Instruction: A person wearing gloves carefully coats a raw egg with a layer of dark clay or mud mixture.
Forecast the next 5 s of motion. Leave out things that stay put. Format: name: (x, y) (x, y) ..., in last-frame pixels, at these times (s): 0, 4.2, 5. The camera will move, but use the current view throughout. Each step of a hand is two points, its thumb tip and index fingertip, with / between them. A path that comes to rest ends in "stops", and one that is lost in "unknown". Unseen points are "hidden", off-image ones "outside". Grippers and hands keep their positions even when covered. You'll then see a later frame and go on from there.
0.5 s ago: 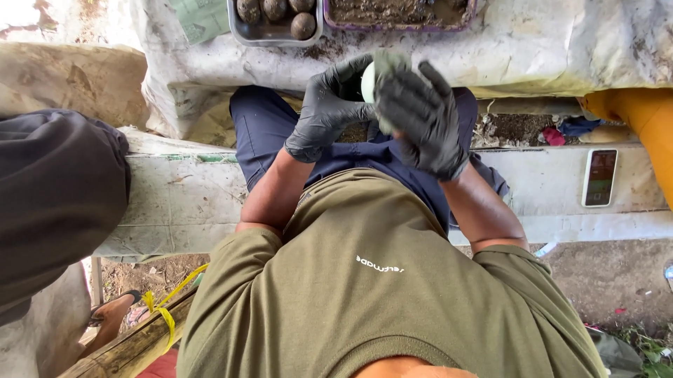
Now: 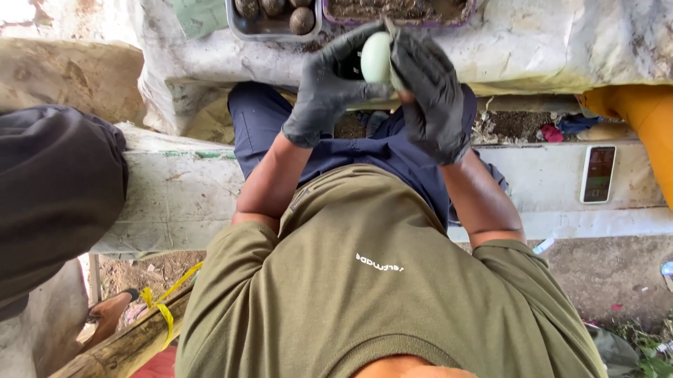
pale green egg: (377, 59) (384, 21) hidden
small grey-green sandpaper piece: (395, 58) hidden (381, 27)
left hand: (393, 91)/(381, 27) (392, 35)/(374, 10) (390, 37)/(370, 11)
right hand: (406, 82)/(399, 49) (411, 41)/(388, 16) (403, 33)/(389, 8)

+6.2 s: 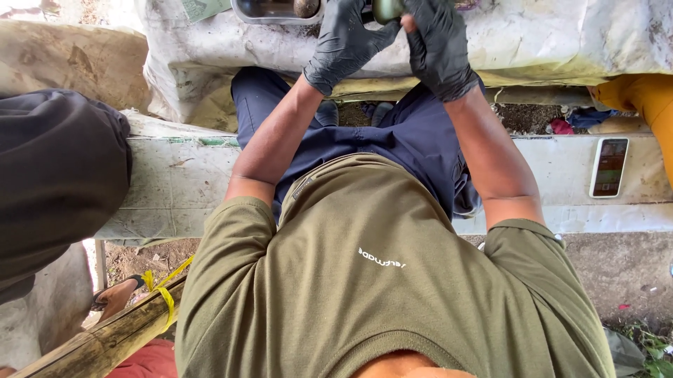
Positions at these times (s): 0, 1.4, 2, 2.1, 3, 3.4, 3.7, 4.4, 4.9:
small grey-green sandpaper piece: (400, 6) hidden hidden (378, 25) (384, 26) (389, 24) (409, 19) (415, 15) (382, 26)
left hand: (397, 16)/outside (400, 21)/(382, 5) (397, 22)/(373, 24) (397, 23)/(375, 26) (399, 24)/(389, 16) (400, 21)/(381, 27) (405, 27)/(392, 16) (404, 31)/outside (397, 28)/(384, 11)
right hand: (405, 20)/outside (405, 18)/outside (405, 22)/outside (389, 38)/(383, 4) (387, 35)/(389, 4) (393, 41)/(391, 6) (406, 30)/(406, 2) (412, 32)/(412, 1) (392, 39)/(390, 1)

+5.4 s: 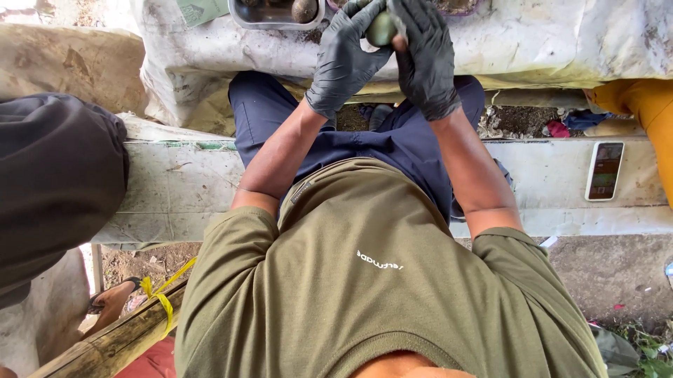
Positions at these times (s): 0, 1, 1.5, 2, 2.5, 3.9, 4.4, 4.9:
pale green egg: (381, 28) (371, 26) (370, 39) (391, 31) (383, 15) (380, 13) (379, 36) (388, 26)
small grey-green sandpaper piece: (397, 23) (390, 16) (377, 35) (418, 11) (411, 22) (411, 19) (394, 24) (415, 14)
left hand: (397, 40)/outside (382, 32)/(380, 20) (379, 44)/(374, 36) (402, 43)/(392, 2) (396, 30)/outside (394, 29)/outside (399, 46)/(392, 7) (380, 31)/(385, 1)
right hand: (393, 43)/(390, 8) (387, 61)/(379, 22) (379, 64)/(368, 26) (412, 33)/(405, 26) (408, 47)/(405, 18) (407, 43)/(404, 13) (398, 42)/(390, 13) (406, 37)/(405, 7)

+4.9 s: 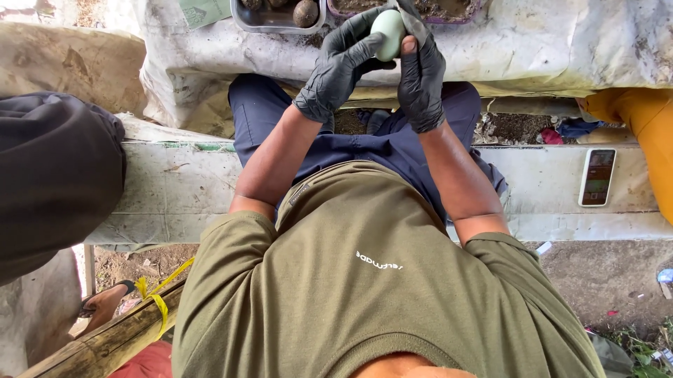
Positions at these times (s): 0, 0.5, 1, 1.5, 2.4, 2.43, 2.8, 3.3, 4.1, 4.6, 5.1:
pale green egg: (387, 35) (384, 39) (383, 37) (382, 34) (378, 41) (378, 42) (378, 42) (374, 29) (372, 29) (367, 15) (385, 34)
small grey-green sandpaper piece: (413, 23) (407, 33) (404, 42) (410, 42) (390, 34) (388, 35) (394, 50) (394, 38) (400, 42) (392, 31) (404, 11)
left hand: (379, 39)/(384, 10) (377, 38)/(385, 23) (377, 39)/(382, 20) (375, 34)/(385, 17) (386, 50)/(389, 32) (388, 51)/(389, 34) (375, 39)/(381, 20) (374, 29)/(380, 17) (367, 26)/(370, 13) (379, 30)/outside (392, 46)/(376, 8)
right hand: (404, 45)/(403, 16) (375, 64)/(400, 22) (377, 60)/(398, 24) (395, 56)/(403, 32) (365, 70)/(389, 15) (358, 75)/(388, 14) (374, 62)/(394, 25) (388, 64)/(391, 26) (386, 56)/(395, 21) (391, 53)/(388, 39) (400, 34)/(389, 15)

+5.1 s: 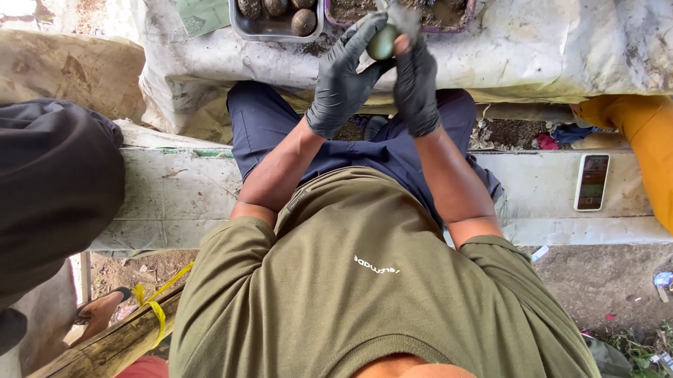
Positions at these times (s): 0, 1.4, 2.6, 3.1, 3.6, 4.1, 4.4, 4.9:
pale green egg: (383, 42) (395, 48) (386, 46) (375, 32) (366, 26) (366, 46) (366, 55) (362, 40)
small grey-green sandpaper piece: (402, 20) (405, 20) (408, 25) (406, 30) (394, 47) (373, 46) (373, 48) (373, 35)
left hand: (390, 54)/(374, 17) (401, 63)/(384, 25) (399, 62)/(377, 26) (390, 54)/(364, 9) (369, 38)/(360, 4) (363, 28)/(375, 15) (358, 23)/(372, 4) (348, 12)/outside
right hand: (398, 43)/(387, 24) (420, 43)/(404, 29) (411, 53)/(399, 41) (403, 55)/(397, 30) (392, 69)/(389, 43) (369, 75)/(378, 37) (375, 72)/(374, 37) (379, 74)/(380, 36)

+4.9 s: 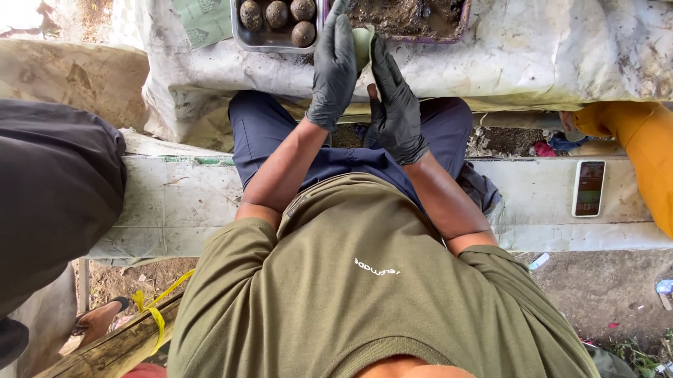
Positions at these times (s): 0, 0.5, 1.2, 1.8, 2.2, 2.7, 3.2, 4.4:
pale green egg: (359, 49) (370, 69) (354, 60) (374, 63) stops
small grey-green sandpaper piece: (369, 44) (373, 55) (367, 58) (382, 46) (379, 42) (365, 39) (378, 38) (378, 46)
left hand: (345, 23)/outside (360, 45)/(356, 8) (339, 33)/(334, 1) (356, 31)/outside (353, 29)/(357, 0) (347, 22)/outside (356, 25)/outside (357, 36)/outside
right hand: (376, 81)/(376, 45) (380, 78)/(379, 45) (376, 88)/(373, 55) (383, 74)/(382, 37) (383, 72)/(380, 38) (368, 90)/(364, 53) (391, 73)/(383, 42) (386, 74)/(380, 42)

